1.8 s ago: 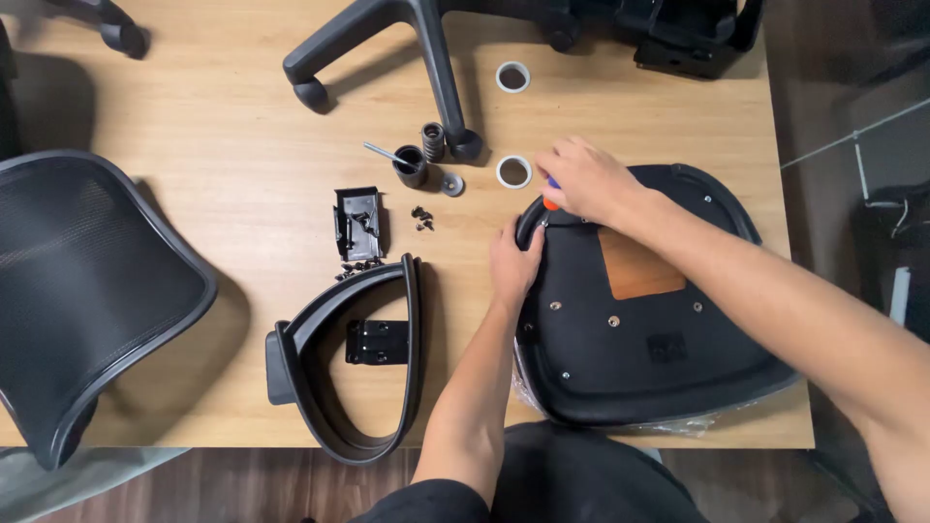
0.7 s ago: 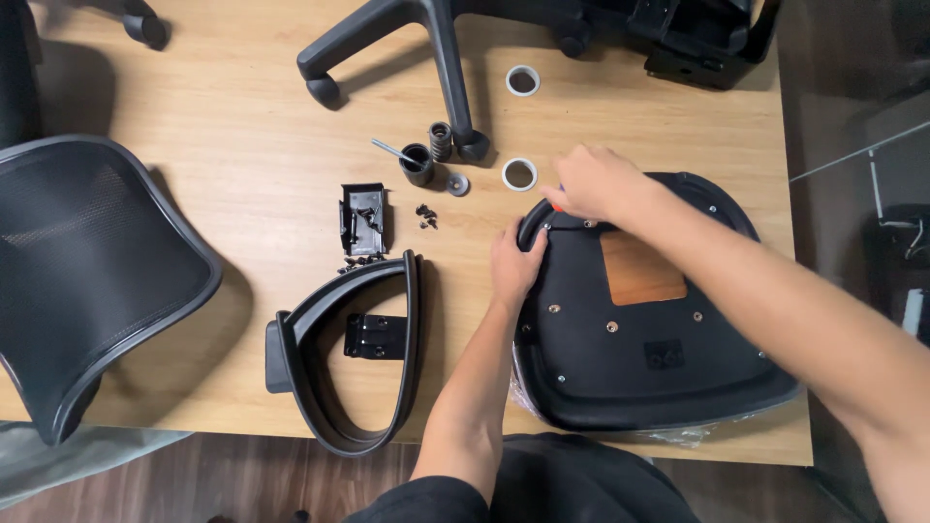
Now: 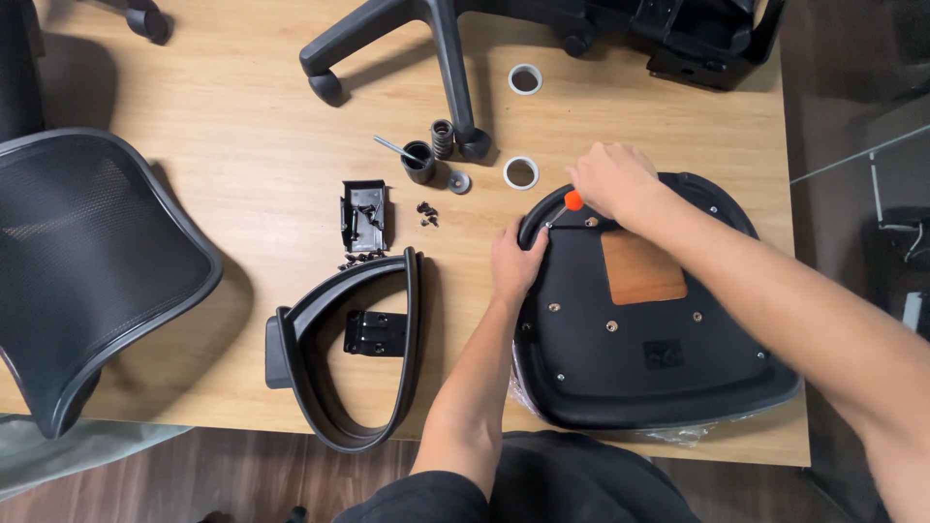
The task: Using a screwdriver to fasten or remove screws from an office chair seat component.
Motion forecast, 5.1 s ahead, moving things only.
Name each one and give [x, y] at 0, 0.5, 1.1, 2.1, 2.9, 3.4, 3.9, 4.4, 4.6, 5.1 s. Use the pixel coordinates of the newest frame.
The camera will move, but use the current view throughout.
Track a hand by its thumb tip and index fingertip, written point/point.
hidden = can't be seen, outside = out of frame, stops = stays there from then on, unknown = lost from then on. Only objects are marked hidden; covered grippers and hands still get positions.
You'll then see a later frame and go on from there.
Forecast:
blue and orange screwdriver: [574, 199] [562, 199] [560, 202] [564, 195] [545, 188] [465, 194] [393, 235] [442, 228] [457, 224] [457, 227]
small silver screw: [548, 225] [547, 226] [547, 226] [546, 225] [539, 222] [412, 203] [348, 244] [397, 248] [412, 243] [412, 232]
left hand: [545, 230]/[521, 216] [545, 231]/[521, 216] [544, 231]/[521, 217] [544, 230]/[517, 212] [540, 224]/[532, 214] [416, 210]/[412, 201] [348, 252]/[346, 242] [391, 253]/[394, 244] [401, 244]/[409, 239] [403, 230]/[410, 227]
right hand: [571, 173]/[593, 183] [563, 195]/[562, 186] [556, 190]/[565, 169] [560, 179]/[569, 164] [561, 188]/[537, 168] [486, 198]/[490, 175] [415, 239]/[416, 216] [463, 226]/[465, 210] [478, 221]/[478, 203] [476, 224]/[479, 205]

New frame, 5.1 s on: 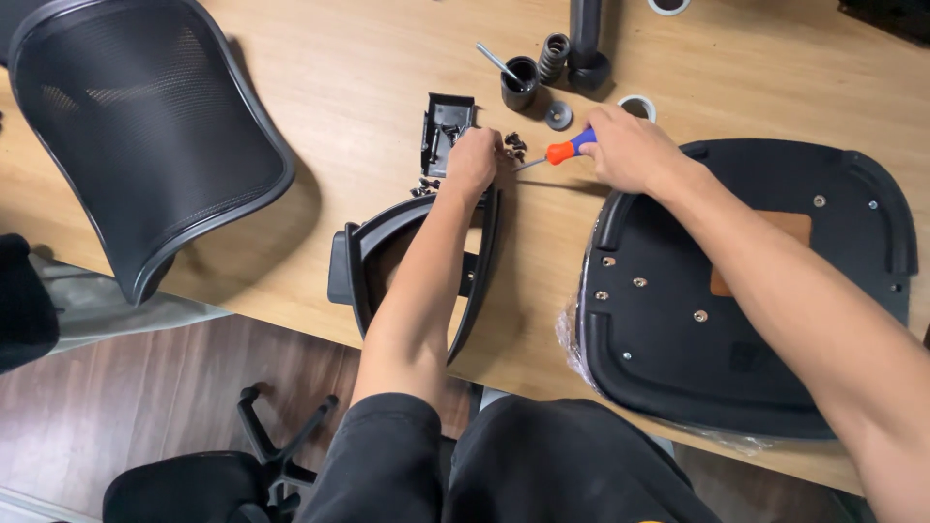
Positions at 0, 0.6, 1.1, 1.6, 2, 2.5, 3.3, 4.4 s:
blue and orange screwdriver: [561, 151] [638, 118] [778, 137] [914, 166] outside outside outside outside
small silver screw: [872, 205] [872, 205] [872, 205] [872, 205] [872, 205] [872, 205] [878, 175] [859, 183]
left hand: [491, 149]/[499, 147] [584, 148]/[583, 138] [709, 155]/[712, 144] [821, 175]/[818, 164] [863, 182]/[857, 177] [867, 178]/[865, 171] [879, 176]/[875, 169] [868, 189]/[863, 179]
right hand: [584, 150]/[590, 130] [663, 113]/[672, 95] [813, 130]/[828, 113] outside outside outside outside outside

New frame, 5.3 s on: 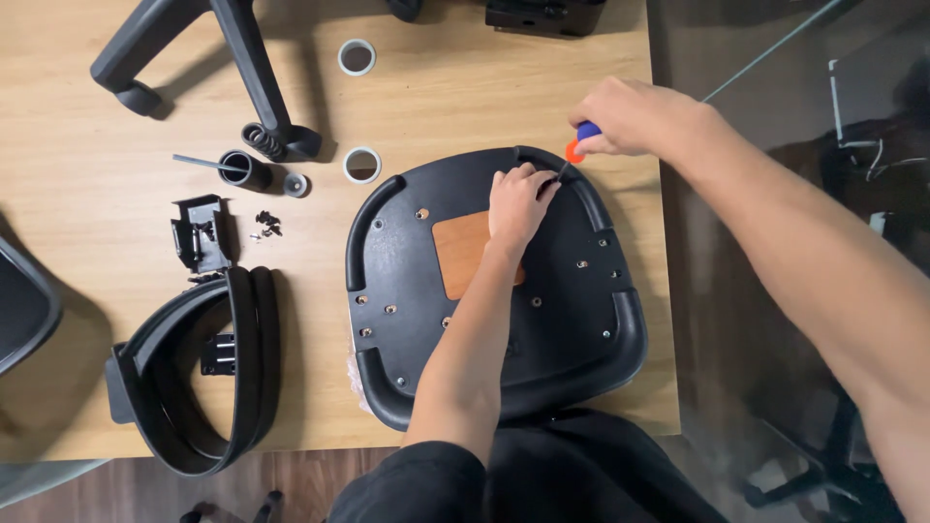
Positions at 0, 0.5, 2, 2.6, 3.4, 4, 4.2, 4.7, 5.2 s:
blue and orange screwdriver: [575, 150] [576, 154] [576, 145] [588, 147] [578, 155] [585, 142] [587, 144] [594, 130] [580, 138]
left hand: [557, 184]/[553, 178] [558, 181]/[553, 176] [561, 176]/[554, 170] [562, 180]/[552, 173] [564, 183]/[551, 169] [557, 200]/[550, 165] stops
right hand: [581, 156]/[584, 131] [568, 120]/[599, 121] [574, 141]/[577, 123] [588, 135]/[604, 121] [574, 127]/[599, 135] [584, 132]/[592, 107] [586, 96]/[606, 131] [598, 104]/[623, 93] [567, 139]/[584, 93]

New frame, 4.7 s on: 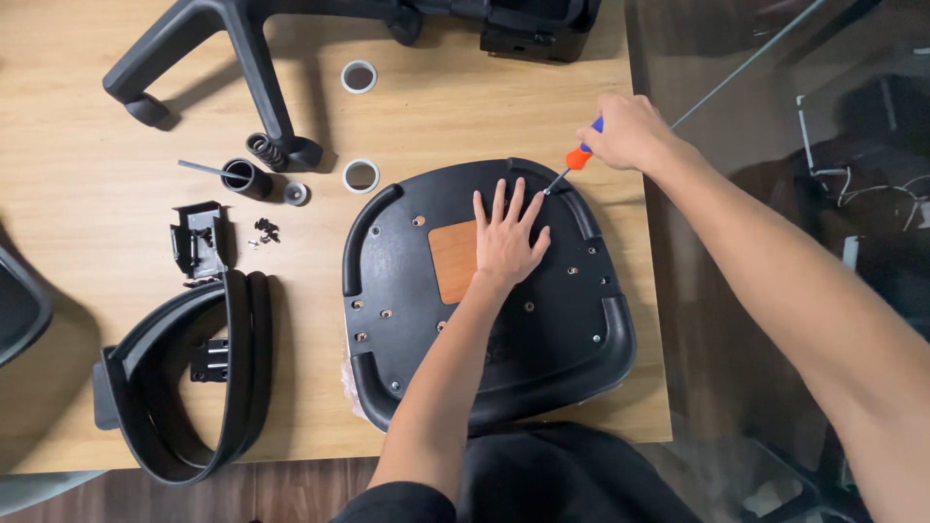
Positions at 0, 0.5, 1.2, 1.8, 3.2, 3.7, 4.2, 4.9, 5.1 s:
blue and orange screwdriver: [578, 158] [564, 164] [552, 168] [561, 166] [567, 165] [560, 161] [562, 163] [565, 163] [569, 158]
right hand: [581, 135]/[605, 125] [552, 165]/[567, 123] [563, 164]/[548, 149] [559, 155]/[565, 140] [559, 136]/[583, 142] [573, 158]/[556, 149] [555, 144]/[570, 137] [560, 135]/[577, 137] [576, 147]/[577, 146]

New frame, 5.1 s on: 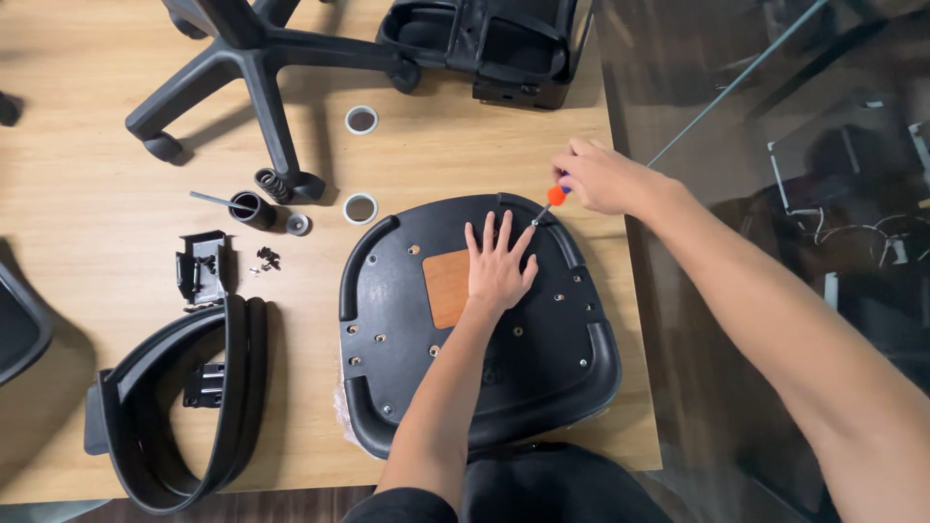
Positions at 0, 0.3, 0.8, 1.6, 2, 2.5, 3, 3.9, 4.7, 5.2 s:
blue and orange screwdriver: [557, 195] [554, 197] [554, 197] [546, 195] [551, 197] [542, 199] [481, 219] [307, 272] [316, 267] [354, 279]
small silver screw: [535, 222] [533, 223] [534, 223] [533, 221] [534, 221] [530, 221] [444, 230] [275, 273] hidden hidden
left hand: [534, 259]/[530, 226] [533, 260]/[529, 227] [532, 257]/[527, 225] [534, 229]/[529, 222] [534, 226]/[529, 221] [532, 222]/[526, 218] [447, 236]/[442, 228] [281, 276]/[272, 276] [282, 267]/[274, 269] [350, 284]/[344, 278]
right hand: [564, 185]/[564, 184] [546, 186]/[550, 163] [562, 193]/[549, 182] [555, 194]/[544, 173] [553, 180]/[557, 176] [537, 178]/[554, 167] [486, 202]/[498, 194] [319, 280]/[324, 267] [326, 266]/[330, 255] [366, 283]/[369, 259]

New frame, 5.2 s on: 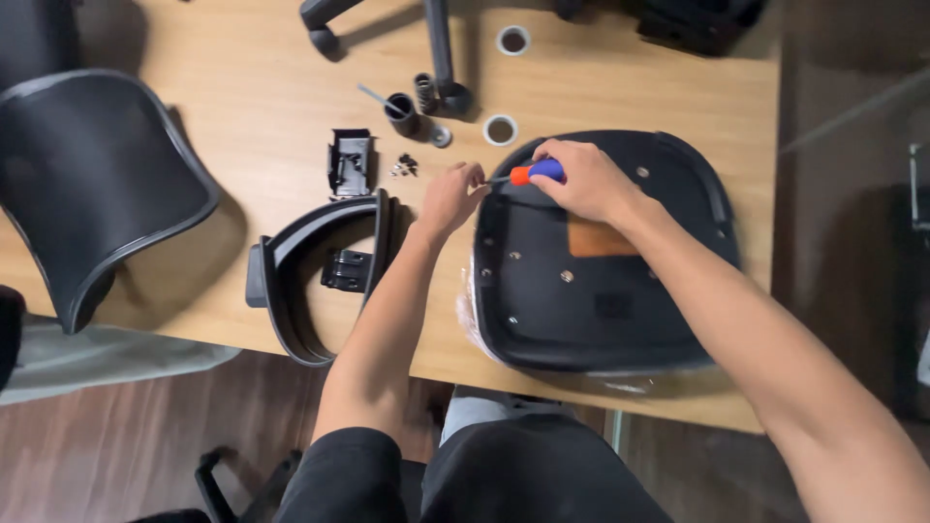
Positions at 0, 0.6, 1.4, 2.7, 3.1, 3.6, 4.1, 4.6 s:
blue and orange screwdriver: [520, 176] [728, 241] [752, 263] [728, 257] [725, 261] stops
small silver screw: [741, 289] [741, 289] [741, 289] [725, 277] stops
left hand: [486, 190]/[480, 184] [672, 256]/[677, 247] [689, 271]/[690, 265] [682, 270]/[681, 264] stops
right hand: [535, 180]/[538, 158] [734, 229]/[757, 212] [753, 254]/[783, 243] [728, 253]/[748, 243] [724, 269]/[733, 247] [724, 233]/[760, 251] [724, 252]/[754, 253] [723, 275]/[745, 254]

